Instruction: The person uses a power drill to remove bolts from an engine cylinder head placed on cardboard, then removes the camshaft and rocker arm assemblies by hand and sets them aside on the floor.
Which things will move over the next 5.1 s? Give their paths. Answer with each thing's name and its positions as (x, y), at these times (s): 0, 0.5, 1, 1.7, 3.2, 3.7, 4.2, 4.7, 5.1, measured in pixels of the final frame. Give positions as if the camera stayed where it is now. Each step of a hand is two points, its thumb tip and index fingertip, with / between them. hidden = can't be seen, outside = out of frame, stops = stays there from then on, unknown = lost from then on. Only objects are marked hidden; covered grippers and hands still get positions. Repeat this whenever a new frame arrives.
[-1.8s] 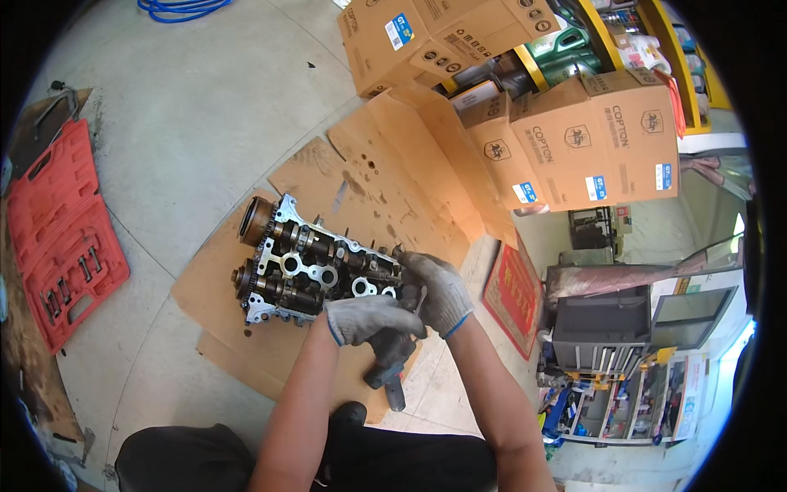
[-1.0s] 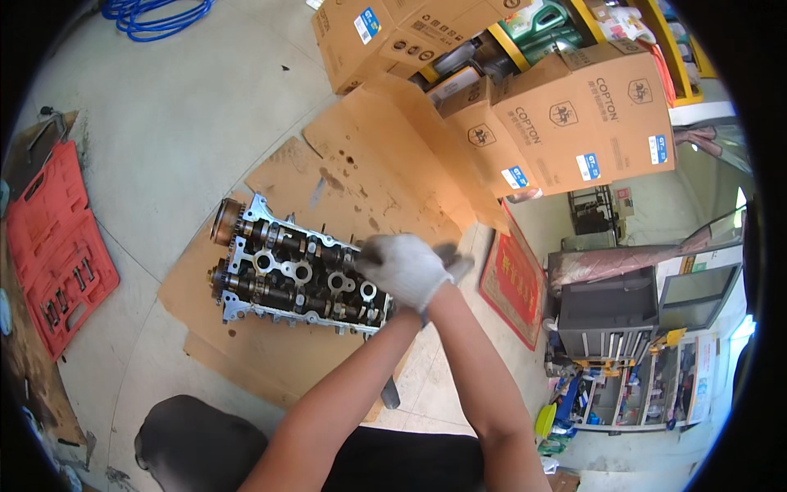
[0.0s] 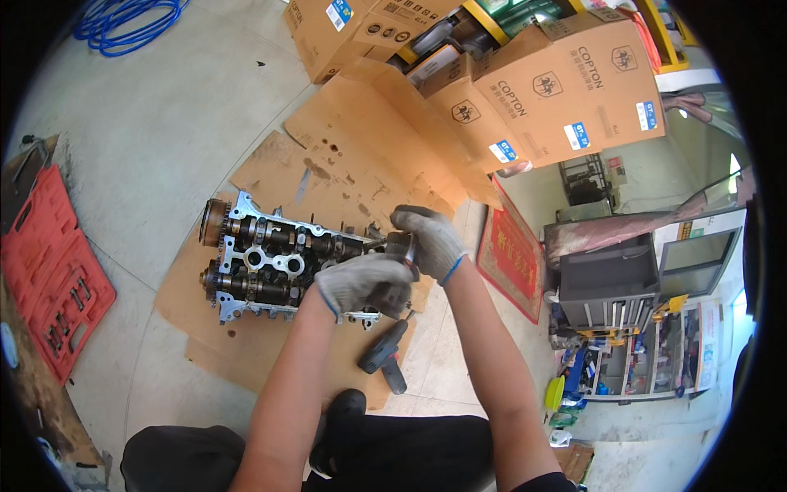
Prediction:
ratchet wrench with socket extension: (407, 255) (424, 279) (439, 301) (389, 281) (324, 179) (320, 171) stops
cordless power drill: (385, 352) (385, 352) (385, 352) (385, 352) (388, 350) (486, 296) (442, 227) (419, 227) (416, 226)
left hand: (409, 276)/(415, 282) (458, 259)/(450, 257) (454, 273)/(451, 270) (394, 270)/(407, 289) (333, 178)/(311, 168) (362, 213)/(357, 209) (323, 209)/(325, 204) (396, 241)/(418, 252) (396, 244)/(418, 247)
right hand: (398, 213)/(392, 219) (379, 240)/(381, 235) (396, 236)/(403, 232) (396, 231)/(389, 245) (366, 376)/(384, 354) (437, 326)/(436, 311) (422, 276)/(418, 274) (421, 263)/(419, 246) (425, 259)/(432, 245)

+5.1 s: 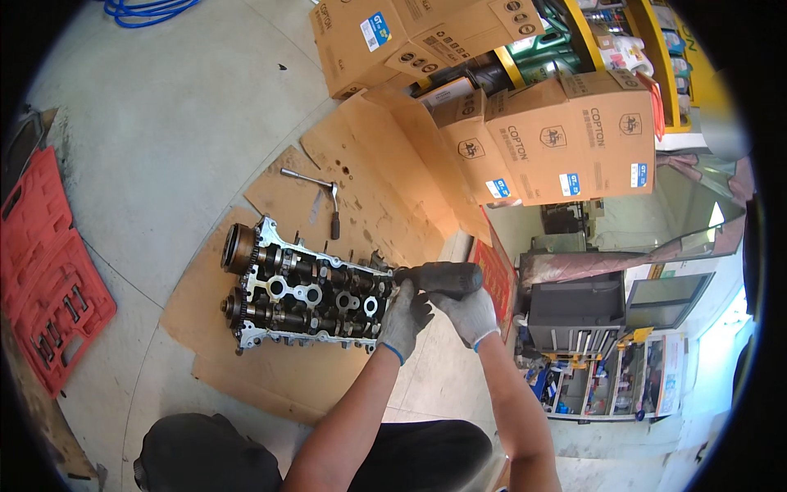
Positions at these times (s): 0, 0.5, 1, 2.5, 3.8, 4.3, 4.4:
cordless power drill: (445, 283) (443, 293) (450, 299) (440, 303) (428, 285) (429, 298) (430, 298)
left hand: (405, 280)/(421, 283) (404, 280)/(424, 276) (409, 279)/(435, 276) (393, 272)/(421, 271) (377, 260)/(402, 259) (378, 276)/(404, 274) (378, 276)/(404, 274)
right hand: (433, 298)/(437, 285) (431, 309)/(425, 297) (435, 315)/(432, 301) (424, 319)/(420, 306) (414, 302)/(410, 288) (414, 321)/(406, 305) (415, 321)/(406, 304)

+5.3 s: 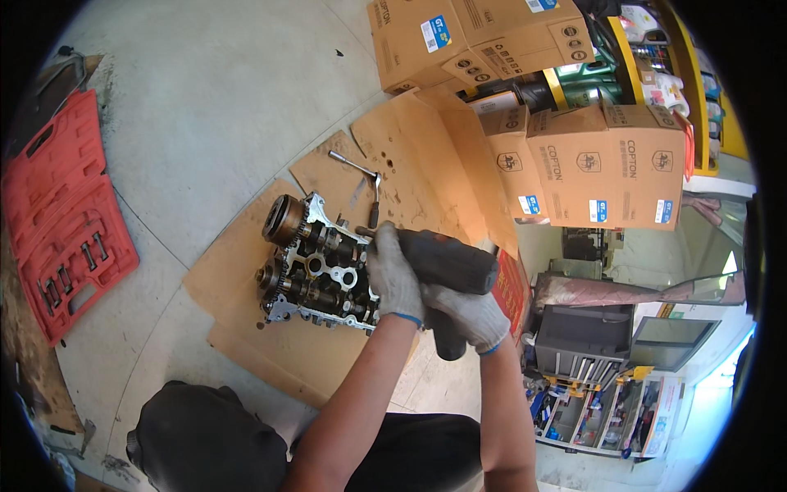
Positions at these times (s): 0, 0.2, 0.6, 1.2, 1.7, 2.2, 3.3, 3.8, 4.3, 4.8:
cordless power drill: (448, 271) (425, 257) (404, 246) (422, 258) (408, 269) (428, 276) (446, 275) (441, 291) (440, 291) (432, 276)
left hand: (381, 227)/(399, 231) (357, 221)/(385, 221) (338, 222)/(369, 215) (357, 230)/(382, 227) (343, 245)/(369, 239) (360, 246)/(383, 244) (386, 244)/(410, 244) (380, 259)/(392, 263) (375, 261)/(402, 260) (359, 248)/(383, 247)
right hand: (421, 295)/(424, 250) (399, 285)/(397, 252) (398, 275)/(377, 241) (396, 287)/(390, 244) (395, 301)/(374, 265) (405, 306)/(395, 268) (421, 300)/(416, 264) (421, 314)/(412, 281) (417, 313)/(413, 275) (406, 304)/(403, 259)

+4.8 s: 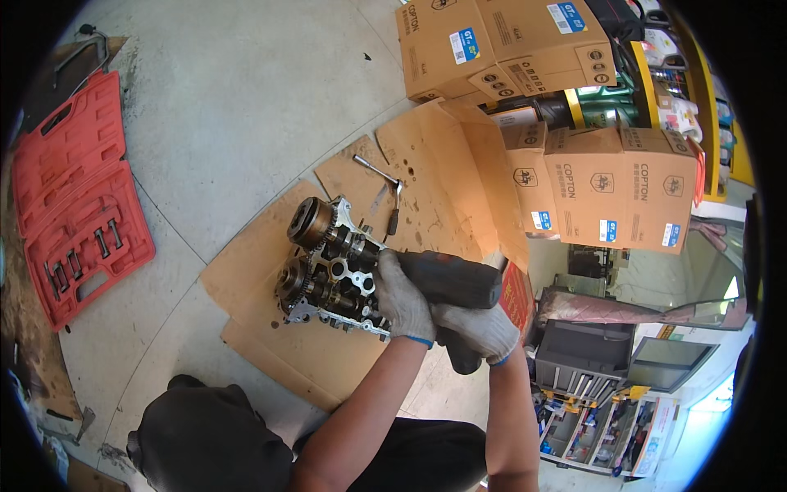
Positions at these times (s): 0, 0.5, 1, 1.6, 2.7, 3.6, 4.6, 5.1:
cordless power drill: (451, 287) (437, 285) (424, 322) (422, 321) (417, 341) (433, 337) (424, 354) (428, 356)
left hand: (380, 254)/(403, 254) (365, 254)/(394, 253) (351, 293)/(378, 283) (354, 295)/(382, 283) (349, 319)/(377, 303) (373, 304)/(398, 297) (362, 328)/(391, 318) (366, 331)/(395, 320)
right hand: (427, 312)/(426, 269) (416, 315)/(410, 267) (406, 359)/(401, 315) (402, 358)/(396, 318) (407, 379)/(405, 351) (417, 364)/(415, 334) (413, 383)/(410, 353) (418, 389)/(416, 361)

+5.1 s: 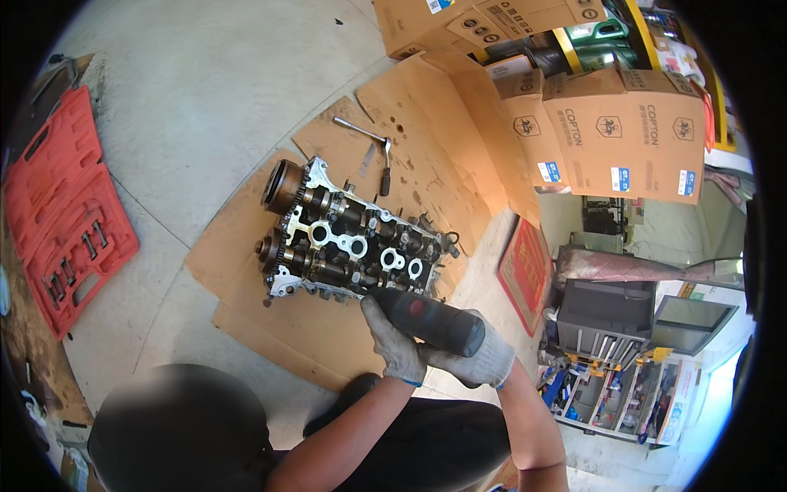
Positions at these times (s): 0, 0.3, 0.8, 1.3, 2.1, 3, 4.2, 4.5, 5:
cordless power drill: (433, 323) (471, 324) (469, 307) (467, 317) (457, 332) (475, 329) (468, 340) stops
left hand: (363, 301)/(396, 287) (408, 285)/(432, 290) (410, 276)/(429, 280) (408, 276)/(428, 284) (399, 295)/(416, 296) (429, 287)/(440, 293) (419, 300)/(432, 305) (414, 300)/(427, 305) (410, 300)/(423, 302)
right hand: (422, 362)/(418, 330) (449, 354)/(449, 315) (453, 331)/(445, 296) (447, 344)/(443, 321) (435, 360)/(430, 332) (455, 348)/(457, 318) (455, 357)/(455, 331) (453, 359)/(449, 333) (450, 357)/(449, 338)

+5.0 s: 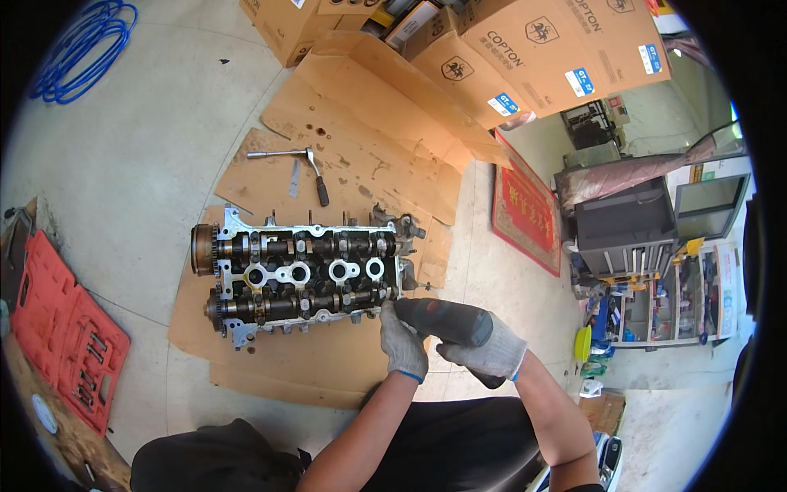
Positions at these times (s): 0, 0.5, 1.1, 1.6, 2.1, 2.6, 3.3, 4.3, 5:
cordless power drill: (448, 325) (464, 352) (401, 362) (409, 369) stops
left hand: (384, 300)/(402, 296) (387, 303)/(396, 307) (379, 332)/(361, 332) (317, 312)/(299, 275) (320, 317)/(322, 290) (332, 308)/(328, 292) (340, 298)/(329, 283) (341, 317)/(338, 301) (343, 312)/(339, 304)
right hand: (437, 350)/(435, 328) (458, 370)/(460, 351) (407, 373)/(410, 358) (357, 319)/(375, 287) (366, 310)/(365, 283) (369, 293)/(366, 283) (369, 298)/(369, 282) (373, 311)/(370, 292) (377, 308)/(365, 289)

